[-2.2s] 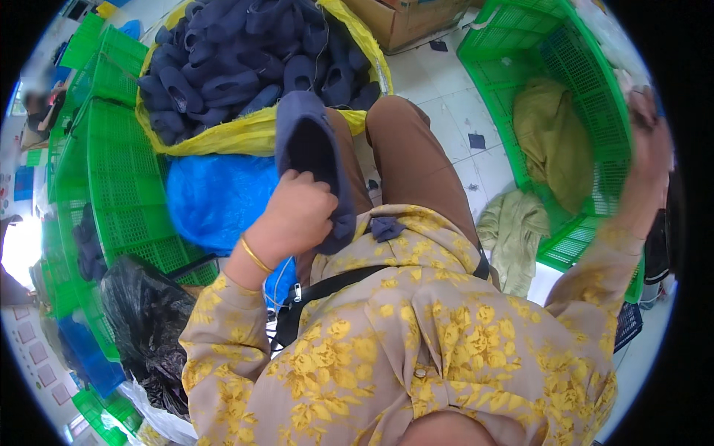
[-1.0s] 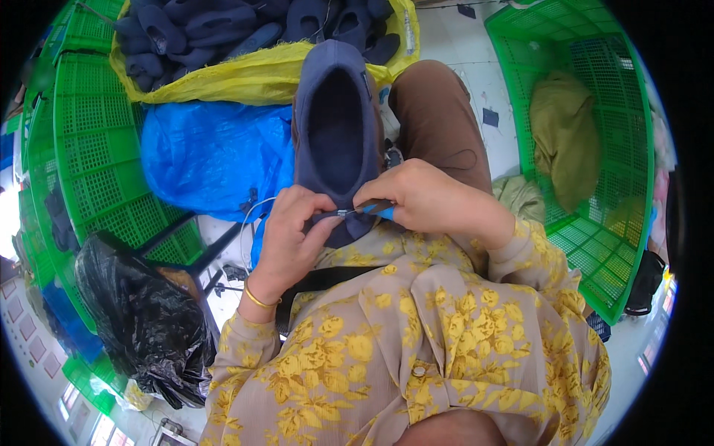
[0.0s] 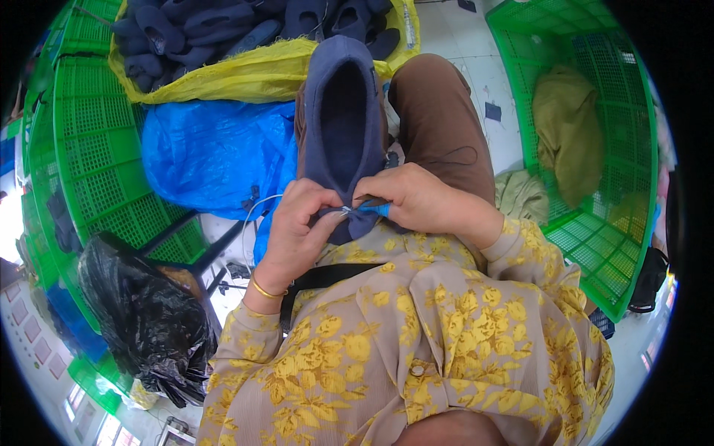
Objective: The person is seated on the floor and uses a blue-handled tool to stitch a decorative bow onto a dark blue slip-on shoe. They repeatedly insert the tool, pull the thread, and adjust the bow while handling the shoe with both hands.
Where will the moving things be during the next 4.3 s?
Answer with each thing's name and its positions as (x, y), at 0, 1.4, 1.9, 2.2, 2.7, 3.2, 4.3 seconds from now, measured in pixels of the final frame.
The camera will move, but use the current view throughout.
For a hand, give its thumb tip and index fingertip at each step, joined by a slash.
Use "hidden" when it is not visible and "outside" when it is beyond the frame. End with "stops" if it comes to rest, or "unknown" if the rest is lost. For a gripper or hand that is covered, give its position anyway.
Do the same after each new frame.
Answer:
dark blue slip-on shoe with bow: (343, 139) (342, 138) (342, 138) (341, 138) (338, 137) (331, 136) (329, 133)
black metal thread snips: (377, 202) (414, 179) (394, 202) (385, 200) (381, 185) (362, 192) (359, 178)
right hand: (377, 205)/(359, 201) (390, 188)/(386, 178) (392, 212)/(374, 201) (385, 209)/(379, 202) (381, 192)/(357, 188) (362, 200)/(347, 184) (325, 184)/(319, 170)

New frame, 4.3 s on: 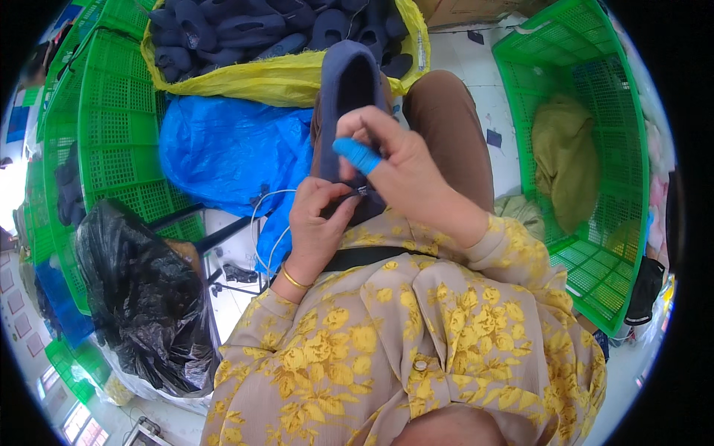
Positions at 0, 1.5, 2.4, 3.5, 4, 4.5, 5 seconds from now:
dark blue slip-on shoe with bow: (347, 129) (351, 132) (344, 132) (346, 124) (352, 126) (346, 134) (373, 181)
black metal thread snips: (374, 156) (377, 203) (378, 194) (387, 165) (389, 169) (444, 174) (419, 196)
left hand: (351, 201)/(345, 194) (351, 204)/(345, 196) (346, 202)/(343, 191) (348, 203)/(346, 191) (349, 198)/(351, 189) (358, 165)/(350, 159) (376, 136)/(375, 139)
right hand: (344, 159)/(341, 145) (384, 203)/(380, 196) (379, 199)/(371, 188) (366, 192)/(357, 188) (357, 180)/(349, 166) (418, 173)/(414, 163) (419, 213)/(404, 185)

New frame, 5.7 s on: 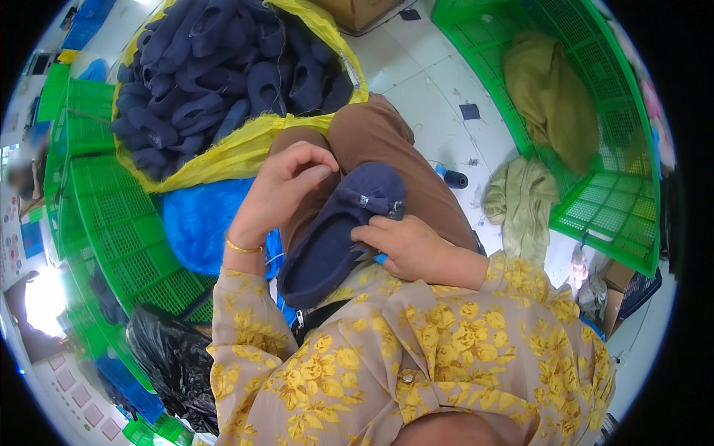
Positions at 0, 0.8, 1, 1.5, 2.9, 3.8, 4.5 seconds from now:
dark blue slip-on shoe with bow: (338, 234) (336, 231) (342, 212) (341, 212) (352, 209) (358, 215) (357, 212)
black metal thread snips: (377, 234) (379, 236) (379, 216) (475, 176) hidden (409, 200) (417, 189)
left hand: (327, 171)/(333, 172) (283, 174)/(292, 179) (238, 188)/(242, 205) (247, 164)/(249, 179) (349, 163)/(350, 166) (349, 164)/(351, 167) (360, 179)/(351, 169)
right hand: (379, 252)/(358, 239) (379, 247)/(362, 237) (385, 228)/(369, 218) (455, 176)/(450, 172) (421, 200)/(418, 186) (392, 212)/(400, 204) (401, 190)/(393, 186)

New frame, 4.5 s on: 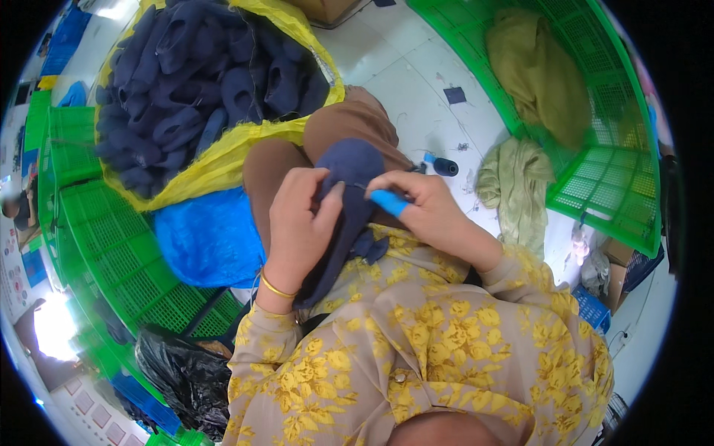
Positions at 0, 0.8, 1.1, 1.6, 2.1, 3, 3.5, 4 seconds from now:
dark blue slip-on shoe with bow: (340, 221) (337, 223) (337, 224) (338, 224) (340, 224) (348, 215) (352, 211) (346, 213)
black metal thread snips: (399, 193) (388, 191) (383, 192) (382, 195) (375, 191) (389, 139) hidden hidden
left hand: (338, 189)/(327, 179) (327, 186)/(332, 183) (331, 186)/(337, 184) (328, 187)/(334, 184) (329, 189)/(337, 185) (346, 180)/(345, 179) (342, 174)/(344, 178) (363, 180)/(346, 184)
right hand: (382, 196)/(374, 191) (372, 203)/(358, 196) (371, 202)/(354, 191) (378, 208)/(357, 196) (372, 202)/(364, 183) (356, 146)/(347, 143) unknown

